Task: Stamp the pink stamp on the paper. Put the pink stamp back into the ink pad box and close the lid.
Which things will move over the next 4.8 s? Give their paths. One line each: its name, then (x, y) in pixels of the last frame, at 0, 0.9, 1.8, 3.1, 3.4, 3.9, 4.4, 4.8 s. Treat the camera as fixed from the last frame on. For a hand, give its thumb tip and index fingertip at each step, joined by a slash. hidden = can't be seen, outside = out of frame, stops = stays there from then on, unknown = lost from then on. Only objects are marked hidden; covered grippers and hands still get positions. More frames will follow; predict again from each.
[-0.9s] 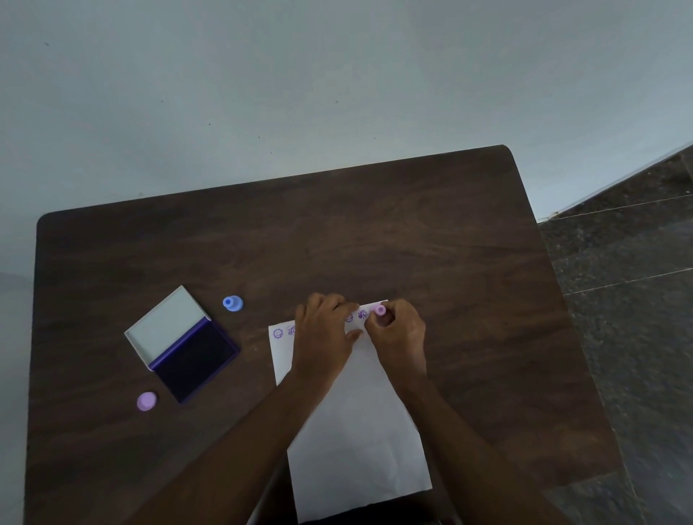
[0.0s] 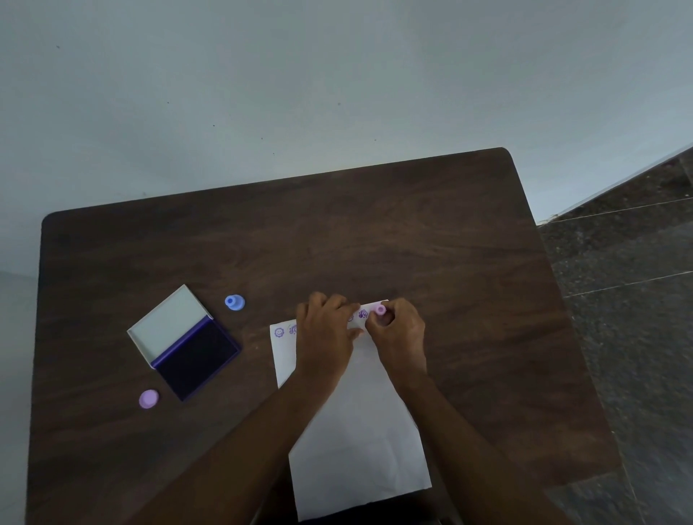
pink stamp: (381, 312) (394, 304) (261, 331) (136, 404) (129, 405) (104, 410) (106, 413) (102, 417)
round pink stamp cap: (148, 399) (148, 399) (148, 399) (148, 399) (130, 398) (118, 394) (135, 393) (132, 396)
left hand: (361, 331)/(354, 309) (361, 332)/(352, 307) (244, 343)/(242, 327) (152, 410)/(125, 395) (131, 401)/(124, 392) (109, 404)/(116, 386) (129, 405)/(126, 387) (118, 408)/(124, 390)
right hand: (371, 309)/(381, 311) (393, 296)/(393, 302) (267, 320)/(278, 320) (163, 386)/(173, 374) (157, 389)/(169, 376) (142, 391)/(145, 378) (145, 398)/(146, 381) (130, 401)/(149, 385)

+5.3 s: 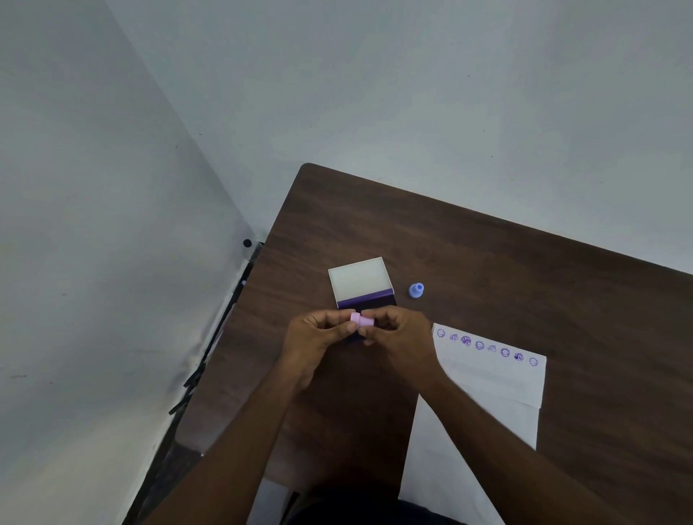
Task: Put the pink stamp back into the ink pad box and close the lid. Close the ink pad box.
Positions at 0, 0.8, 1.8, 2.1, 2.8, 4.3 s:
pink stamp: (364, 320) (416, 311) (436, 298) (438, 299) (438, 299) hidden
round pink stamp cap: (355, 319) (403, 313) hidden hidden hidden hidden
purple ink pad box with white lid: (363, 294) (363, 294) (363, 294) (363, 294) (368, 302) (373, 318)
left hand: (356, 325)/(355, 313) (396, 320)/(390, 304) (412, 309)/(409, 300) (406, 301)/(403, 294) (330, 290)/(327, 281) (316, 302)/(318, 294)
right hand: (359, 322)/(363, 317) (406, 307)/(409, 311) (430, 299)/(431, 301) (427, 301)/(431, 297) (393, 281)/(389, 268) (404, 277)/(410, 297)

